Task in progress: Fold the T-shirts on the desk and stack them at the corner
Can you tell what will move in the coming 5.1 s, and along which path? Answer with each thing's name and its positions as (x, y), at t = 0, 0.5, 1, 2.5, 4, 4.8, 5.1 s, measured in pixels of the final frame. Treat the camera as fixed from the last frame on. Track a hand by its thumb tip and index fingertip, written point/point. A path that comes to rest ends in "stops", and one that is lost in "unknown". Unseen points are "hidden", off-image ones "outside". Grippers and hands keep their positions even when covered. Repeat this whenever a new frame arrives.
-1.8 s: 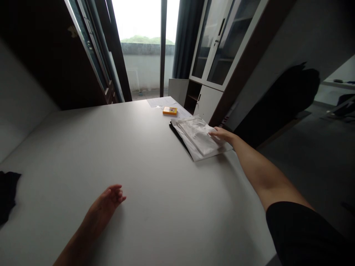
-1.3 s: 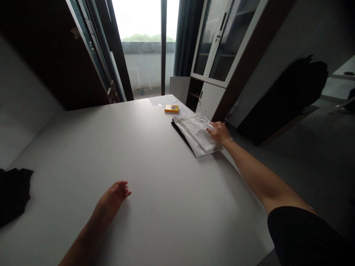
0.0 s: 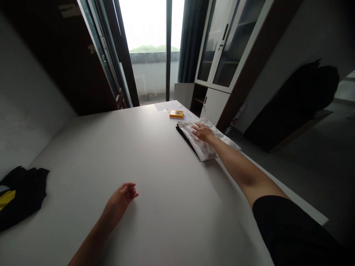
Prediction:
black T-shirt with white and yellow print: (17, 195) (17, 195) (17, 195) outside (157, 204) (149, 209) (152, 207)
left hand: (128, 187)/(133, 186) (127, 185)/(133, 183) (127, 186)/(133, 185) (31, 236)/(36, 232) (126, 202)/(130, 199) (109, 196)/(115, 193) (118, 197)/(120, 190)
right hand: (192, 133)/(192, 128) (186, 130)/(186, 126) (200, 134)/(202, 129) unknown

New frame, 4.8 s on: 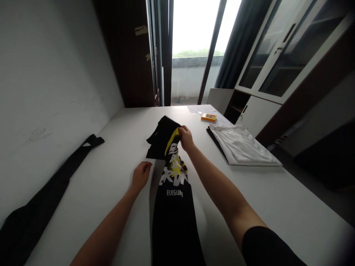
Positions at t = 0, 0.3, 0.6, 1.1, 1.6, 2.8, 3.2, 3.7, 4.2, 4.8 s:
black T-shirt with white and yellow print: (174, 188) (176, 189) (178, 189) (177, 194) (180, 195) (171, 182) (156, 157) (162, 119) (165, 141) (169, 192)
left hand: (149, 166)/(152, 166) (154, 169)/(156, 165) (158, 170)/(159, 162) (162, 156)/(163, 153) (156, 143)/(152, 152) (127, 143)/(125, 143) (89, 110)/(94, 113) unknown

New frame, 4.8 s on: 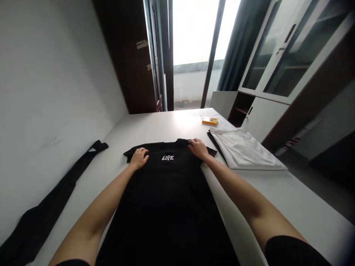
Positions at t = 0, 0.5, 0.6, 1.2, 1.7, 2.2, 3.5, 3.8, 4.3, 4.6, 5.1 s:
black T-shirt with white and yellow print: (166, 196) (167, 200) (168, 200) (170, 194) (170, 193) (166, 193) (163, 188) (162, 190) (165, 193) (166, 188) (166, 188)
left hand: (147, 156)/(148, 152) (162, 177)/(163, 167) (161, 175)/(162, 167) (160, 146)/(159, 145) (155, 144)/(158, 142) (151, 140)/(149, 140) (175, 181)/(176, 169) (197, 226)/(201, 200) (219, 264)/(229, 241) (167, 176)/(171, 168) (151, 151)/(150, 145)
right hand: (189, 146)/(189, 142) (181, 163)/(179, 156) (184, 160)/(183, 154) (182, 143)/(185, 141) (182, 140)/(185, 145) (181, 138)/(182, 137) (202, 144)/(202, 141) (204, 145)/(200, 140) (208, 146)/(204, 144) (198, 144)/(197, 141) (186, 150)/(186, 146)

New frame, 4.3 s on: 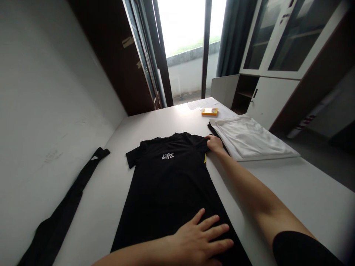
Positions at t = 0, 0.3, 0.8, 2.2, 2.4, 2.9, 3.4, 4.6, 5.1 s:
black T-shirt with white and yellow print: (170, 192) (169, 185) stops
left hand: outside/(234, 243) (167, 177)/(170, 168) (150, 153)/(149, 147) (161, 143)/(159, 138) (161, 142)/(158, 137) (147, 148)/(146, 145) (132, 165)/(133, 160) (168, 187)/(171, 173) (198, 233)/(207, 209)
right hand: (208, 140)/(205, 138) (197, 139)/(196, 136) (186, 147)/(185, 143) unknown

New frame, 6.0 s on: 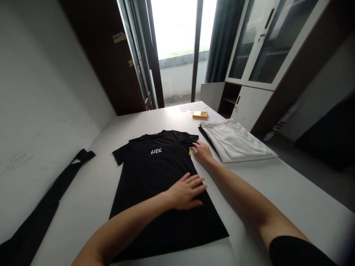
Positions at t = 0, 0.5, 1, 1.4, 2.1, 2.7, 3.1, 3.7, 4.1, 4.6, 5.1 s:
black T-shirt with white and yellow print: (161, 188) (161, 188) (161, 188) (161, 188) (160, 189) (159, 188) (159, 187) (156, 184) (151, 188) (147, 190) (145, 191)
left hand: (202, 204)/(206, 186) (214, 234)/(222, 209) (161, 171)/(160, 159) (155, 240)/(165, 211) (149, 242)/(157, 211) (216, 234)/(225, 222) (212, 219)/(216, 217) (197, 221)/(200, 220) (172, 225)/(177, 226) (162, 231)/(169, 230) (163, 232)/(170, 232)
right hand: (193, 147)/(193, 144) (194, 147)/(193, 144) (193, 148)/(193, 144) (192, 148)/(192, 144) (192, 140)/(192, 138) (195, 136)/(193, 134) (189, 138)/(189, 136) unknown

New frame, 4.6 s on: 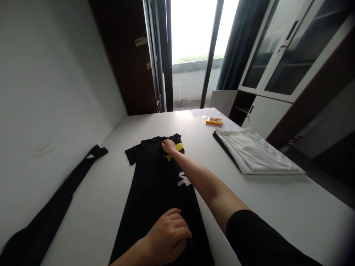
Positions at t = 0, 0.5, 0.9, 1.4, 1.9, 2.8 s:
left hand: (183, 241)/(190, 242) (183, 243)/(191, 243) (185, 246)/(192, 245) (195, 243)/(197, 234) (205, 256)/(211, 231) (200, 257)/(205, 243)
right hand: (162, 143)/(161, 143) (158, 141)/(155, 139) (157, 146)/(154, 144) (169, 142)/(169, 140) (169, 141)/(173, 137) (160, 152)/(162, 147)

